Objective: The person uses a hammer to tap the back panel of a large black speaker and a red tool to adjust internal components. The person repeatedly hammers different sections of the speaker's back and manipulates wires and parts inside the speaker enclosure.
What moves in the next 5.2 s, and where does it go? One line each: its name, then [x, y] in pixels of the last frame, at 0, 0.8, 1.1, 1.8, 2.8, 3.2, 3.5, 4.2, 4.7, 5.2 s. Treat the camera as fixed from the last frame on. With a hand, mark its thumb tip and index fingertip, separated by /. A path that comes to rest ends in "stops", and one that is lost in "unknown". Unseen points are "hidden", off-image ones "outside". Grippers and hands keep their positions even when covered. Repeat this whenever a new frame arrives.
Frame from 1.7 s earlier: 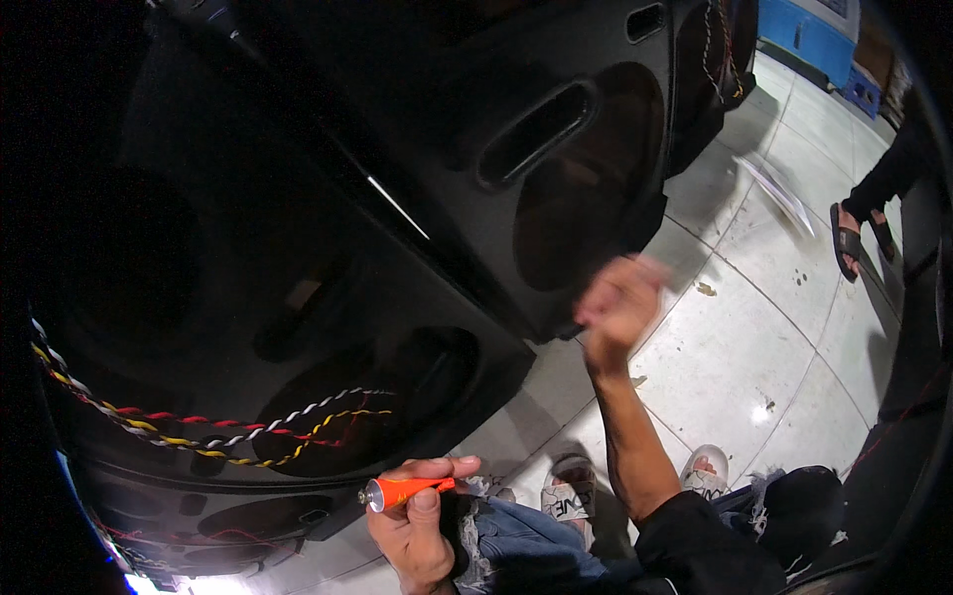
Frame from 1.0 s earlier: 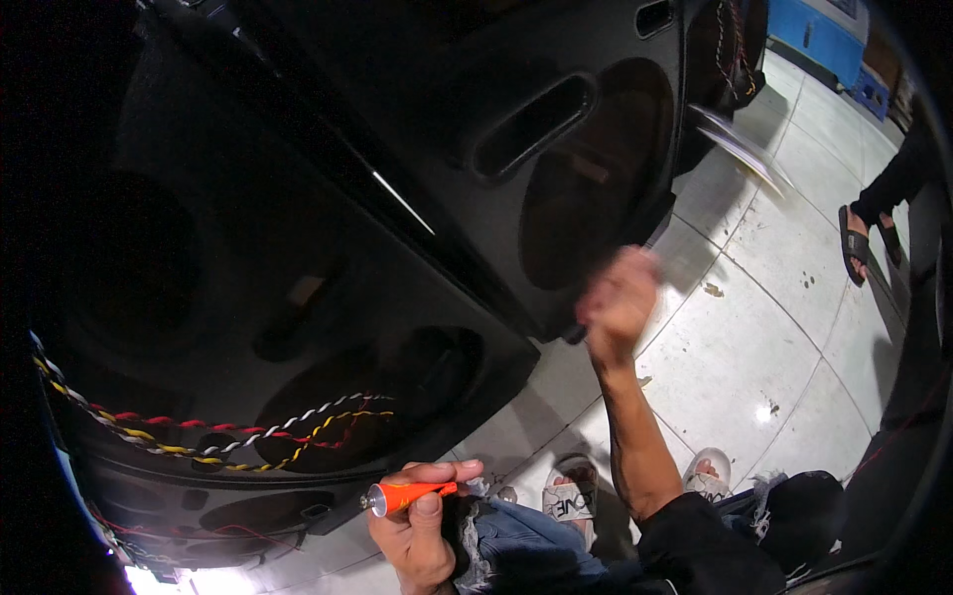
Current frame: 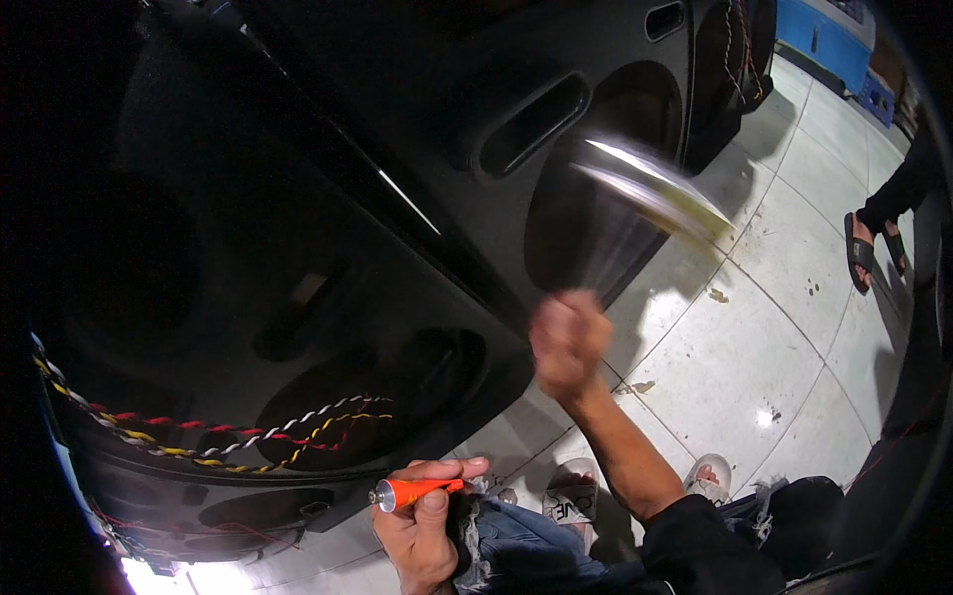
mallet with yellow and black head: [610, 250] [688, 242] [644, 226] [559, 230] [592, 192] [700, 221] [656, 239] [522, 241] [650, 227] [708, 225]
orange glue tube: [414, 491] [407, 512] [413, 500] [420, 497] [423, 493] [418, 511] [418, 510] [429, 500] [422, 503] [417, 514]
left hand: [434, 490]/[441, 463] [423, 510]/[427, 481] [428, 501]/[434, 474] [438, 498]/[441, 472] [442, 494]/[449, 469] [435, 509]/[439, 482] [434, 505]/[437, 479] [447, 497]/[451, 474] [443, 496]/[450, 473] [434, 508]/[438, 484]
right hand: [560, 303]/[552, 307] [613, 279]/[589, 296] [567, 276]/[557, 286] [554, 294]/[550, 303] [560, 253]/[557, 269] [606, 248]/[583, 265] [593, 278]/[574, 293] [520, 292]/[528, 299] [591, 271]/[574, 285] [643, 256]/[617, 273]

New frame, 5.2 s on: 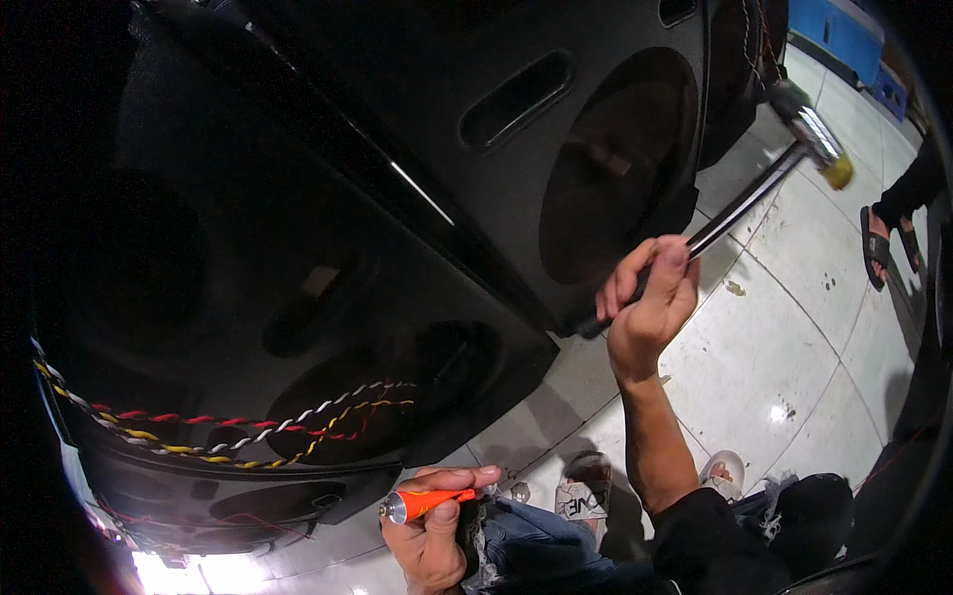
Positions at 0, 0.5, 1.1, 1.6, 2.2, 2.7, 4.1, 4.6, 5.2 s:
mallet with yellow and black head: [727, 219] [696, 257] [598, 184] [818, 391] [777, 419] [624, 451] [510, 493] [473, 505] [473, 505]
orange glue tube: [426, 503] [433, 506] [464, 453] [816, 593] [819, 430] [638, 437] [575, 439] [480, 288] [394, 303]
left hand: [442, 498]/[449, 474] [449, 501]/[453, 477] [488, 453]/[503, 436] outside/[809, 594] [809, 465]/[810, 434] [628, 456]/[634, 441] [507, 501]/[509, 490] [382, 559]/[393, 553] [398, 571]/[405, 553]
right hand: [661, 248]/[635, 266] [590, 286]/[586, 294] [594, 227]/[589, 250] [816, 414]/[819, 405] [791, 463]/[774, 430] [641, 445]/[618, 450] [566, 448]/[577, 432] [484, 312]/[490, 280] [404, 322]/[413, 298]

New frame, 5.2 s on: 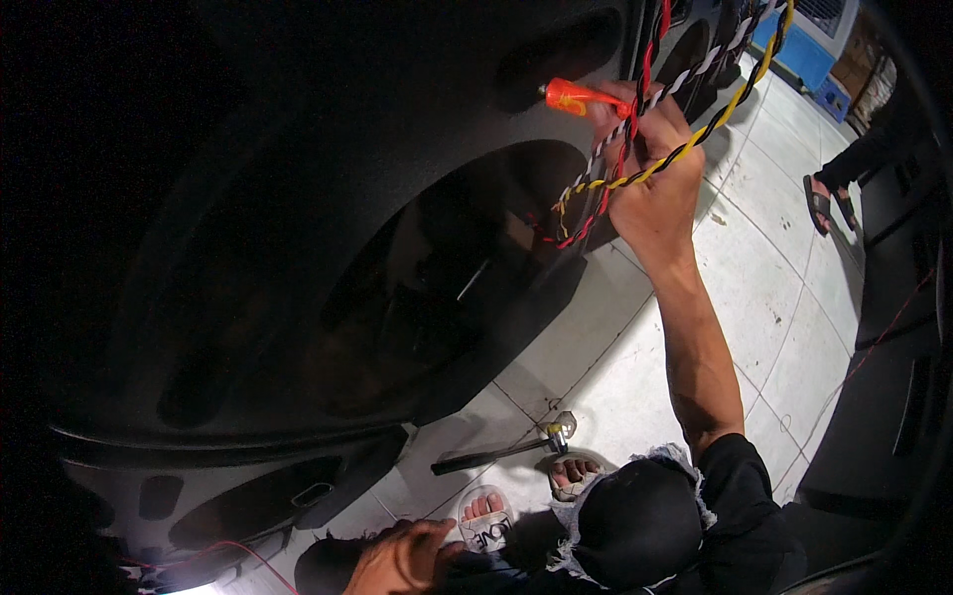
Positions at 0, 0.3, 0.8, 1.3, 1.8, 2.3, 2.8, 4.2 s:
orange glue tube: [578, 98] [593, 90] [571, 101] [609, 80] [601, 85] [618, 72] [613, 39] [491, 401]
left hand: [458, 555]/[454, 529] [457, 557]/[453, 528] [457, 556]/[451, 527] [454, 555]/[446, 528] [452, 553]/[443, 528] [449, 553]/[438, 528] [449, 556]/[435, 523] [474, 581]/[453, 544]
right hand: [601, 113]/[600, 99] [605, 108]/[607, 91] [605, 122]/[599, 96] [629, 111]/[623, 87] [625, 115]/[619, 98] [643, 91]/[639, 75] [633, 54]/[630, 42] [494, 409]/[491, 386]

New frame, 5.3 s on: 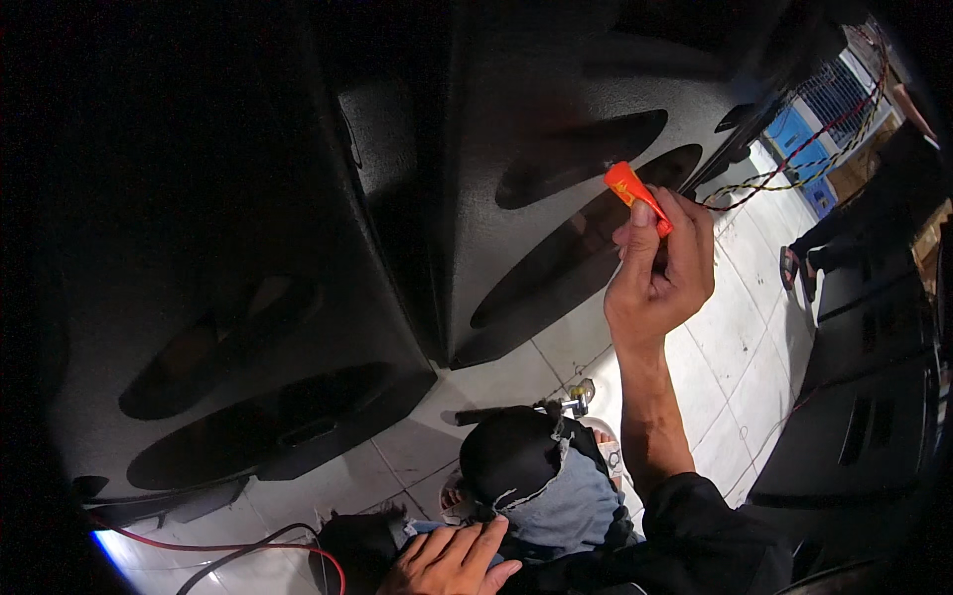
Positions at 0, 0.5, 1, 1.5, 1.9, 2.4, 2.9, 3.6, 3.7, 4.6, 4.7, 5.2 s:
orange glue tube: [634, 193] [611, 205] [585, 213] [621, 200] [636, 153] [662, 147] [665, 162] [453, 411] [433, 416] [505, 414] [504, 415] [525, 406]
black oval plastic port tube: hidden hidden hidden hidden hidden hidden hidden hidden hidden [649, 282] [661, 293] [751, 217]
left hand: [509, 561]/[500, 520] [512, 555]/[503, 512] [510, 550]/[500, 508] [510, 551]/[501, 509] [510, 554]/[502, 512] [509, 555]/[502, 514] [498, 561]/[503, 525] [475, 428]/[451, 407] [443, 421]/[441, 410] [517, 410]/[508, 413] [517, 412]/[509, 416] [540, 403]/[525, 403]
right hand: [623, 216]/[631, 192] [619, 223]/[625, 202] [587, 230]/[599, 204] [627, 218]/[634, 193] [641, 176]/[652, 151] [671, 158]/[676, 141] [670, 180]/[669, 159] [467, 407]/[453, 405] [446, 433]/[433, 430] [684, 295]/[680, 290] [695, 308]/[691, 299] [768, 245]/[756, 231]

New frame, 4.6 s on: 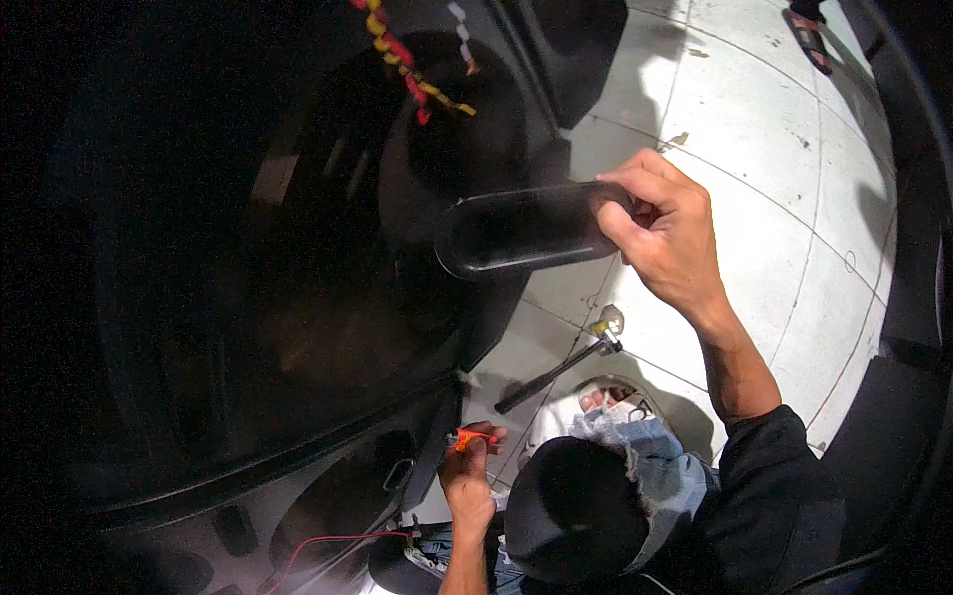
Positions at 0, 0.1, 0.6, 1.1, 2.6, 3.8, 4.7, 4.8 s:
orange glue tube: [474, 439] [478, 436] [484, 427] [481, 431] [456, 444] [442, 511] outside outside
black oval plastic port tube: [533, 229] [571, 223] outside outside outside [431, 269] [288, 457] [276, 457]
left hand: [474, 437]/[487, 428] [482, 433]/[495, 427] [487, 428]/[497, 415] [485, 432]/[494, 418] [456, 440]/[481, 436] [452, 509]/[454, 499] outside/[371, 593] outside/[365, 594]
right hand: [607, 205]/[601, 198] [644, 208]/[635, 194] [711, 18]/[680, 7] outside outside [449, 302]/[439, 238] [370, 409]/[302, 338] [346, 385]/[290, 326]

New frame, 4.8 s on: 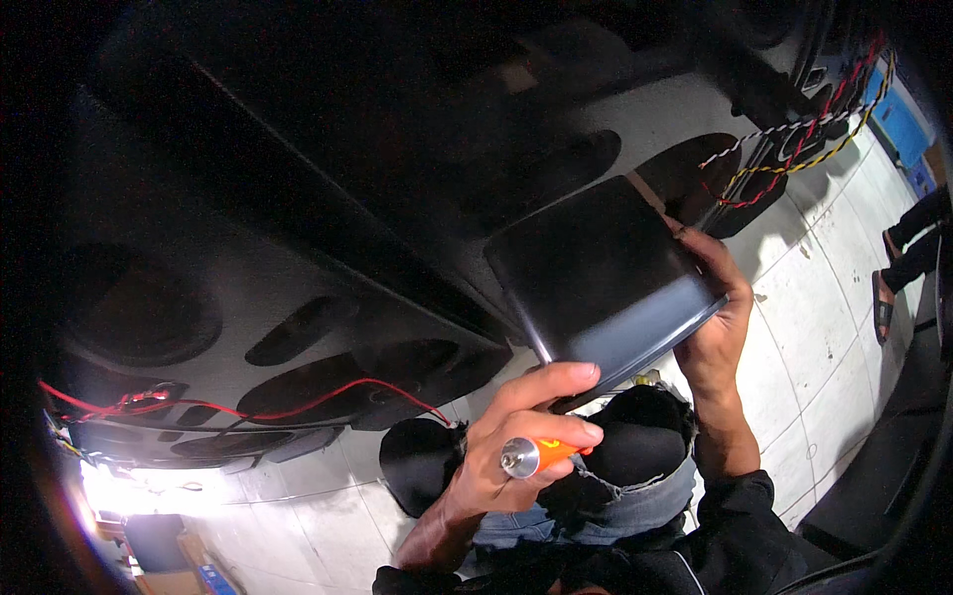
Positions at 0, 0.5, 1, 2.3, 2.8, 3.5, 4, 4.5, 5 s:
mallet with yellow and black head: [637, 382] [637, 382] [637, 382] [637, 382] [637, 382] [639, 322] [631, 268] [651, 308] [514, 257]
orange glue tube: [543, 452] [525, 396] [472, 401] [440, 285] [463, 237] [468, 238] [466, 259] [464, 245] [370, 264]
black oval plastic port tube: [603, 286] [605, 225] [631, 204] [559, 183] [558, 174] [536, 175] [539, 185] [547, 177] [546, 166]
left hand: [569, 463]/[591, 427] [545, 421]/[571, 386] [484, 424]/[513, 390] [440, 289]/[475, 290] [463, 244]/[497, 243] [470, 247]/[495, 242] [466, 262]/[495, 259] [468, 253]/[498, 251] [362, 275]/[400, 261]
right hand: [669, 280]/[666, 232] [661, 222]/[671, 186] [675, 210]/[676, 171] [523, 146]/[527, 142] [674, 254]/[669, 269] [636, 322]/[646, 324] [645, 297]/[645, 255] [649, 329]/[673, 285] [525, 266]/[525, 280]

